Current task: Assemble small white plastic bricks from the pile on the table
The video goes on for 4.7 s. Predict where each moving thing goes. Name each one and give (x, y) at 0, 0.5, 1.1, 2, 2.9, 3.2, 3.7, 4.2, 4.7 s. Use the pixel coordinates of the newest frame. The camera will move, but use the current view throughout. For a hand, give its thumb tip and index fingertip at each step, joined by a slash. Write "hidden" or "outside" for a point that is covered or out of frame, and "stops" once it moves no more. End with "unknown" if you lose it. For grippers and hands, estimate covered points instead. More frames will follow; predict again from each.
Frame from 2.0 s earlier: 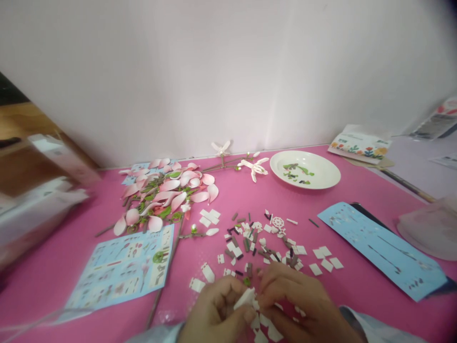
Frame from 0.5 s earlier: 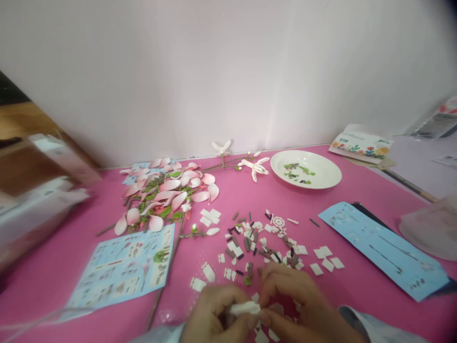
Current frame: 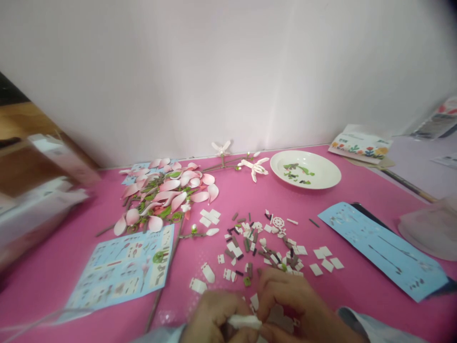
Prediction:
white brick petal assembly: (245, 322) (247, 319) (238, 286) (240, 294) (213, 262) (226, 270) (233, 277) (238, 292) (243, 300)
right hand: (256, 321)/(261, 324) (261, 332)/(265, 342) (275, 255)/(270, 254) (269, 266)/(272, 274) (260, 274)/(252, 277) (261, 273)/(253, 278) (260, 270)/(254, 280) (263, 272)/(261, 285) (260, 292)/(257, 304)

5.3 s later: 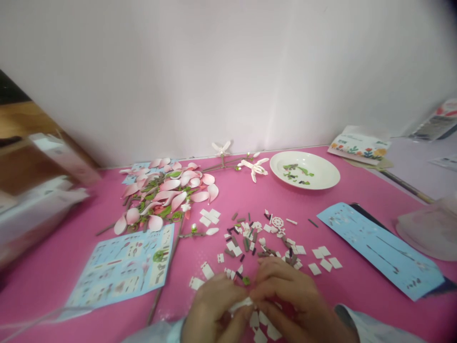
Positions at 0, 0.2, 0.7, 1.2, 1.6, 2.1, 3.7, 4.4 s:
white brick petal assembly: (241, 305) (236, 306) (233, 316) (239, 319) (237, 318) (263, 293) (269, 295) (269, 295)
left hand: (248, 302)/(250, 308) (245, 304)/(248, 316) (246, 311)/(244, 323) (251, 319)/(252, 320) (247, 311)/(243, 327) (225, 280)/(234, 291) (202, 229)/(206, 231) (218, 212)/(215, 203)
right hand: (261, 295)/(253, 307) (263, 285)/(258, 297) (260, 298)/(256, 310) (251, 317)/(252, 318) (253, 314)/(250, 319) (281, 292)/(272, 294) (273, 281)/(272, 291) (275, 280)/(272, 293)

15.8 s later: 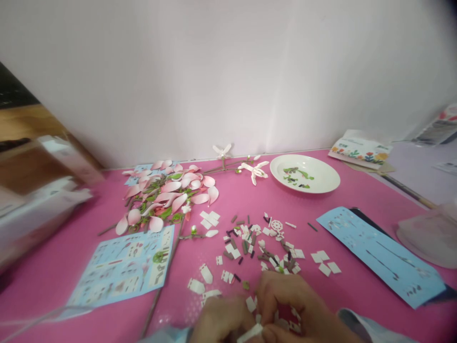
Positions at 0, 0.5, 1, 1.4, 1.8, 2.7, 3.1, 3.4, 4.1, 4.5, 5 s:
white brick petal assembly: (250, 333) (236, 314) (224, 297) (216, 287) (217, 283) (223, 281) (224, 281) (227, 284) (231, 285) (233, 286) (235, 285)
right hand: (259, 329)/(269, 332) outside unknown

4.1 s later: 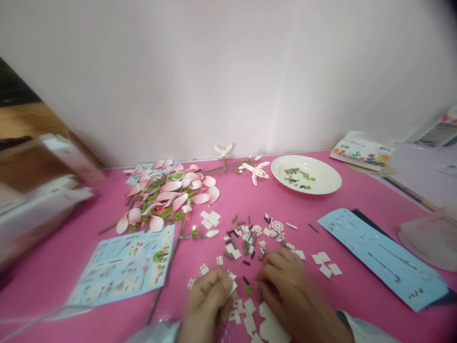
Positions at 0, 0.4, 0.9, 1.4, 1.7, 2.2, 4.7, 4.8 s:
white brick petal assembly: (232, 286) (234, 286) (236, 285) (239, 282) (241, 286) (239, 295) (246, 320) (245, 310)
small white clip brick: hidden (256, 282) (254, 282) (252, 281) (254, 291) (252, 297) (259, 321) (259, 316)
left hand: (233, 272)/(227, 299) (235, 273)/(227, 302) (236, 275)/(229, 302) (242, 275)/(234, 300) (249, 281)/(241, 301) (254, 295)/(239, 310) unknown
right hand: (262, 275)/(265, 293) (263, 278)/(263, 292) (261, 278)/(260, 290) (261, 275)/(259, 290) (262, 279)/(264, 298) (256, 287)/(266, 305) (261, 314)/(270, 326) (261, 314)/(271, 330)

